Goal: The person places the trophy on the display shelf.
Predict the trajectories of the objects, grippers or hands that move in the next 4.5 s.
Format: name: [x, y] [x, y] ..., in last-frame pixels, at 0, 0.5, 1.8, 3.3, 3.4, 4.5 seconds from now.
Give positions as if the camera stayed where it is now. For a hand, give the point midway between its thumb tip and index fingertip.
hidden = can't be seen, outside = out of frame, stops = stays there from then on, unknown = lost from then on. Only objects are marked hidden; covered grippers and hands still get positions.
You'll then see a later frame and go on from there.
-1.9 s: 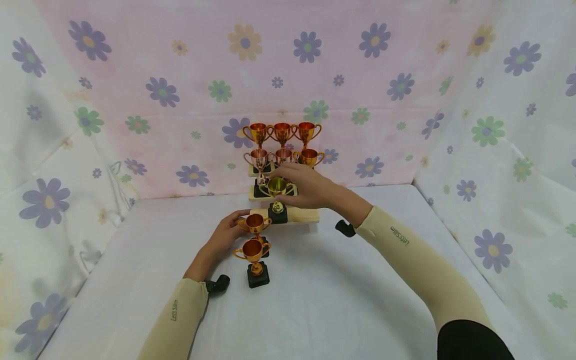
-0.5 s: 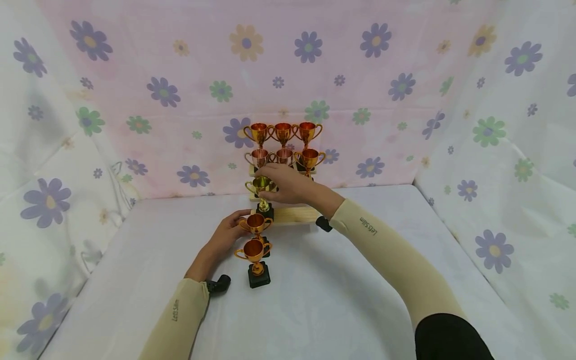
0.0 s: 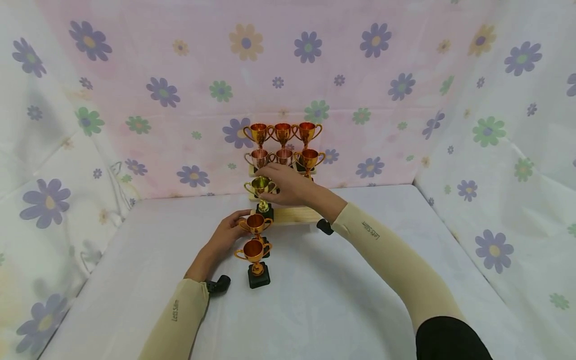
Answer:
orange-bronze trophy with black base: [257, 233] [257, 233] [257, 233] [262, 233] [263, 232] [279, 218]
right hand: [251, 187] [258, 185] [248, 220] [252, 222] [254, 222] [271, 205]

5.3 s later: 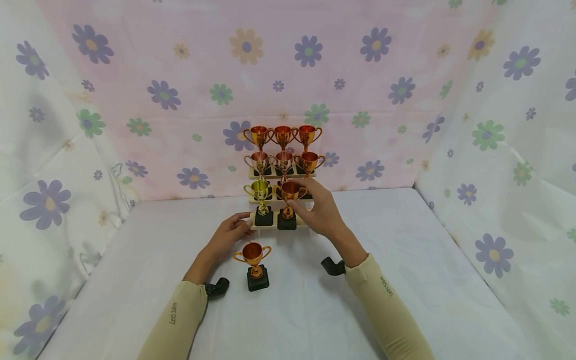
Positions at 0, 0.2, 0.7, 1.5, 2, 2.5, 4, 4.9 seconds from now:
right hand: [283, 190] [283, 189] [281, 188] [281, 187] [281, 188] [286, 187] [251, 232] [238, 257]

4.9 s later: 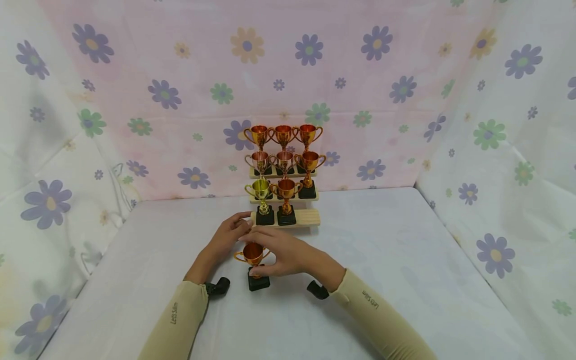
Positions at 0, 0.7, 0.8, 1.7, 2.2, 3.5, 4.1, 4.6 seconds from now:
orange-bronze trophy with black base: [256, 265] [256, 265] [256, 265] [263, 252] [273, 242] [295, 221] [305, 213] [311, 206]
right hand: [239, 257] [240, 256] [240, 255] [250, 243] [260, 231] [286, 209] [294, 202] [303, 193]

